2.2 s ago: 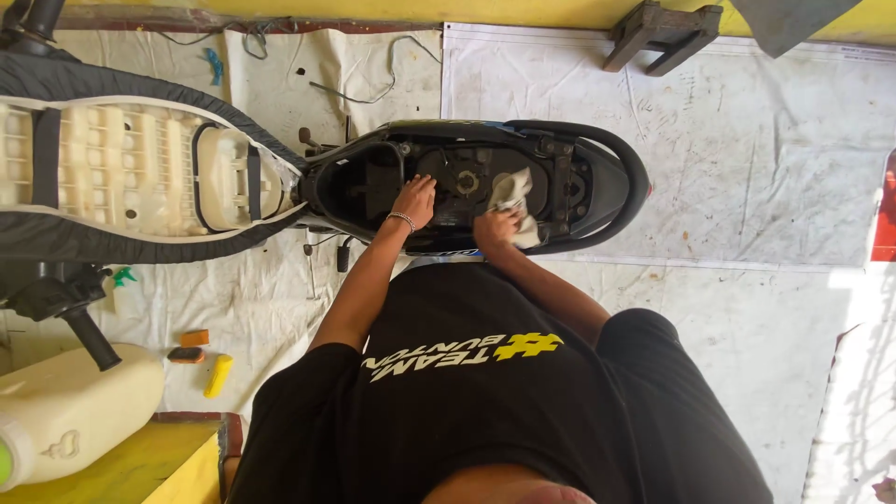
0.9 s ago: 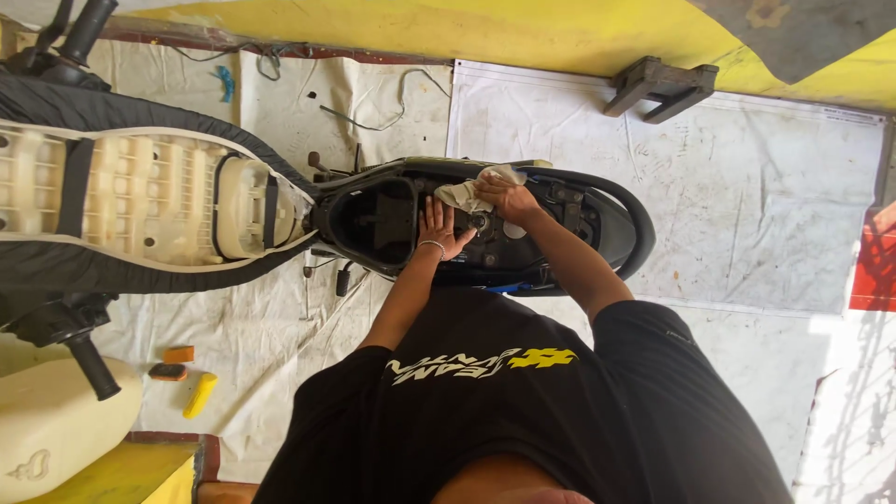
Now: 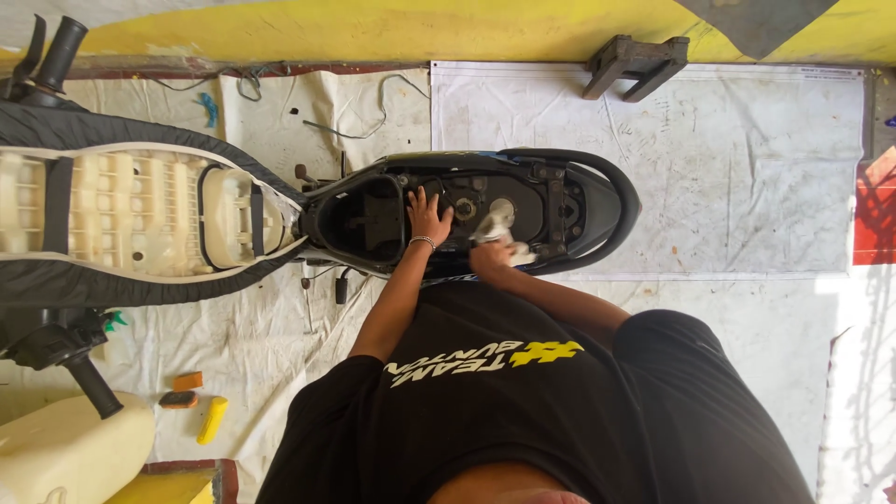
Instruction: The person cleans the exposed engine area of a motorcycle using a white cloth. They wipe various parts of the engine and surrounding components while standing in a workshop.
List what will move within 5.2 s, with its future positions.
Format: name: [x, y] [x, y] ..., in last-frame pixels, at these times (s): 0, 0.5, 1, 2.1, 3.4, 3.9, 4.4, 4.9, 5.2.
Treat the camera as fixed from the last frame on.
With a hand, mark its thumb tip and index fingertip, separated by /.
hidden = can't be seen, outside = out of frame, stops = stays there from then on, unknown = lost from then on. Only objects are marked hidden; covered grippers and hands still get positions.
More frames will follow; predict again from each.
white cloth: [500, 228] [461, 233] [535, 184] [509, 199] [461, 202] [460, 198] [452, 197] [521, 214] [460, 229]
left hand: [453, 208]/[436, 191] [464, 213]/[471, 192] [514, 190]/[544, 188] [505, 214]/[504, 204] [457, 209]/[453, 196] [447, 207]/[459, 208] [449, 226]/[444, 214] [457, 233]/[444, 215] [455, 237]/[441, 216]
right hand: [474, 249]/[480, 246] [460, 217]/[446, 210] [534, 217]/[540, 198] [530, 217]/[535, 203] [478, 245]/[480, 211] [469, 205]/[453, 182] [478, 208]/[452, 206] [526, 241]/[511, 218] [462, 246]/[452, 224]

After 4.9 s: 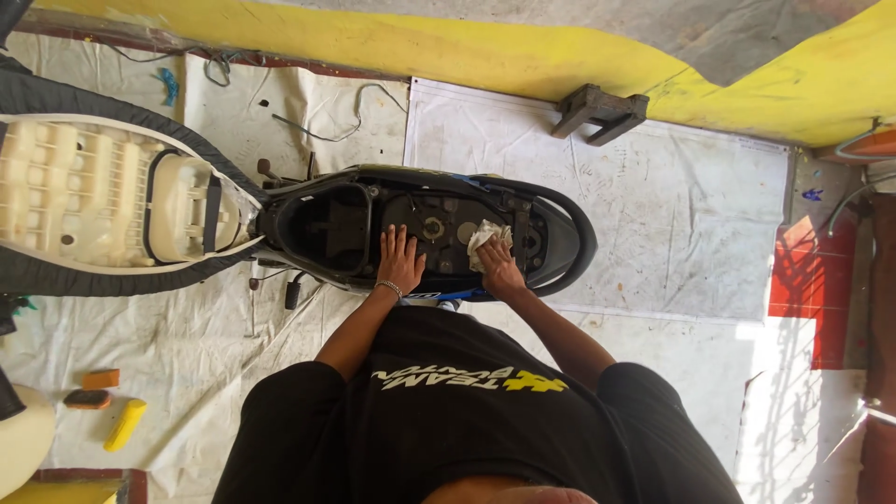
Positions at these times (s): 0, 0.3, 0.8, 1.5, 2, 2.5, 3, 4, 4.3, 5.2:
white cloth: [487, 241] [427, 249] [391, 220] [442, 262] [391, 182] [483, 198] [471, 250] [527, 215] [526, 224] [413, 201]
left hand: [424, 253]/[412, 234] [421, 257]/[409, 235] [374, 227]/[368, 223] [407, 225]/[396, 202] [403, 228]/[398, 224] [406, 233]/[404, 224] [406, 234]/[403, 214] [515, 228]/[519, 212] [512, 258]/[531, 218] [391, 217]/[415, 201]
right hand: [489, 267]/[477, 244] [427, 266]/[420, 244] [402, 248]/[384, 227] [462, 274]/[443, 255] [416, 190]/[386, 174] [504, 228]/[478, 214] [441, 244]/[451, 230] [538, 230]/[541, 223] [543, 231]/[538, 224] [498, 240]/[505, 222]

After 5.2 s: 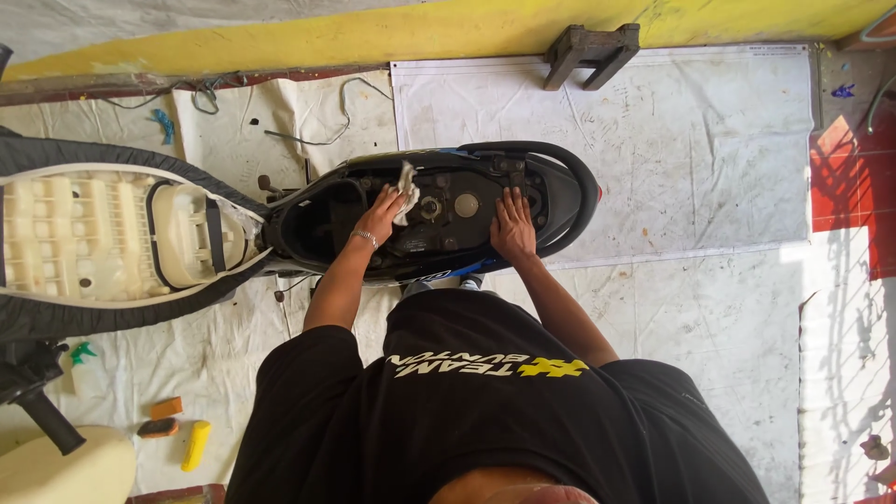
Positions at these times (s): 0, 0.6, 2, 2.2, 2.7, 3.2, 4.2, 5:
white cloth: [405, 193] [478, 186] [473, 198] [466, 186] [420, 180] [473, 185] [456, 201] [435, 189]
left hand: [386, 213]/[407, 193] [482, 204]/[487, 184] [443, 202]/[439, 196] [423, 218]/[398, 195] [414, 217]/[399, 201] [416, 217]/[398, 196] [413, 216]/[398, 195] [409, 224]/[398, 199]
right hand: [494, 217]/[498, 196] [492, 216]/[497, 197] [474, 193]/[476, 188] [466, 167]/[475, 149] [414, 210]/[392, 196] [487, 209]/[469, 183] [467, 173]/[467, 173] [423, 225]/[410, 215]

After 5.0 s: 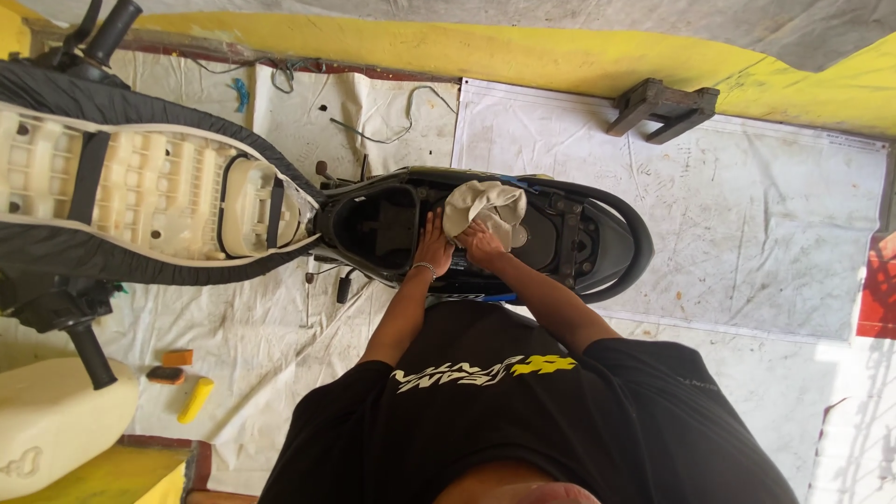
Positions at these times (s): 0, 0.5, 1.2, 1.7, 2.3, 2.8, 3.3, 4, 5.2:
white cloth: [484, 211] [492, 235] [520, 227] [486, 220] [509, 252] [512, 240] [537, 252] [470, 207] [559, 239]
right hand: [465, 243]/[454, 230] [521, 270]/[502, 271] [563, 206]/[566, 197] [459, 239]/[456, 217] [516, 260]/[512, 257] [570, 205]/[548, 204] [574, 236]/[567, 246] [461, 230]/[459, 206] [633, 227]/[604, 212]

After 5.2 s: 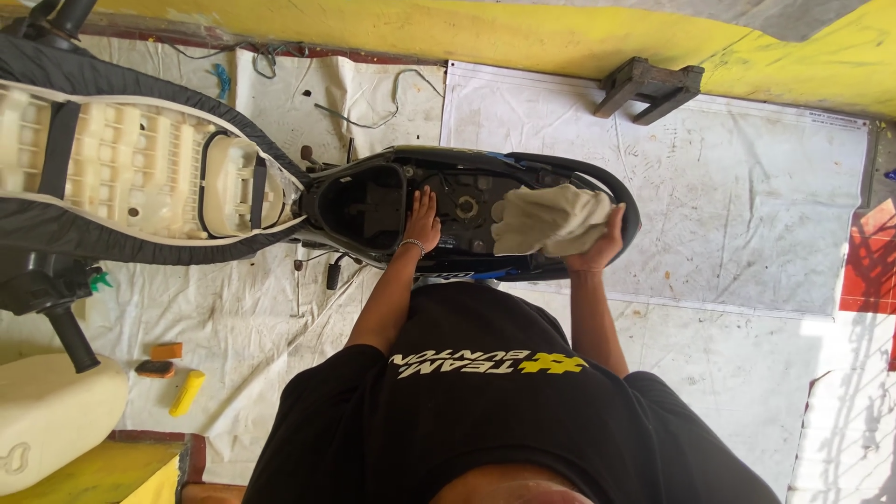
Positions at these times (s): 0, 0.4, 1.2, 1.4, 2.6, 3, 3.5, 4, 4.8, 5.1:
white cloth: [550, 221] [531, 198] [489, 203] [486, 195] [402, 154] [441, 173] [503, 188] [513, 220] [400, 147] [425, 177]
right hand: [624, 207]/[595, 192] [508, 191]/[519, 186] [449, 229]/[455, 221] [478, 189]/[472, 202] [438, 162]/[394, 150] [470, 185]/[439, 182] [520, 218]/[495, 194] [498, 249]/[500, 222] [424, 172]/[407, 149] [459, 207]/[436, 197]

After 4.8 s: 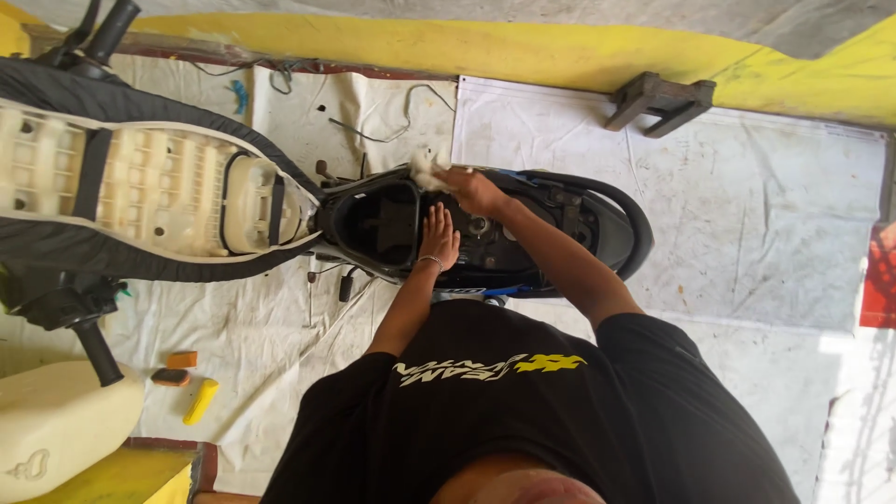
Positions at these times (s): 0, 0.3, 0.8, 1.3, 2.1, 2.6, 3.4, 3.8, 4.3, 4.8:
white cloth: [427, 172] [449, 199] [532, 233] [465, 255] [452, 216] [459, 253] [491, 226] [466, 244] [469, 241] [445, 221]
left hand: [460, 229]/[447, 205] [458, 230]/[448, 212] [457, 237]/[444, 211] [470, 222]/[478, 225] [444, 235]/[461, 214] [465, 259]/[467, 252] [470, 240]/[497, 232] [444, 255]/[467, 242] [468, 246]/[465, 241] [455, 240]/[448, 216]
right hand: [450, 196]/[434, 173] [483, 228]/[460, 218] [521, 269]/[525, 251] [472, 244]/[464, 231] [529, 248]/[537, 220] [526, 244]/[536, 217] [523, 243]/[531, 217] [520, 244]/[529, 219] [521, 239]/[530, 215] [520, 237]/[530, 213]

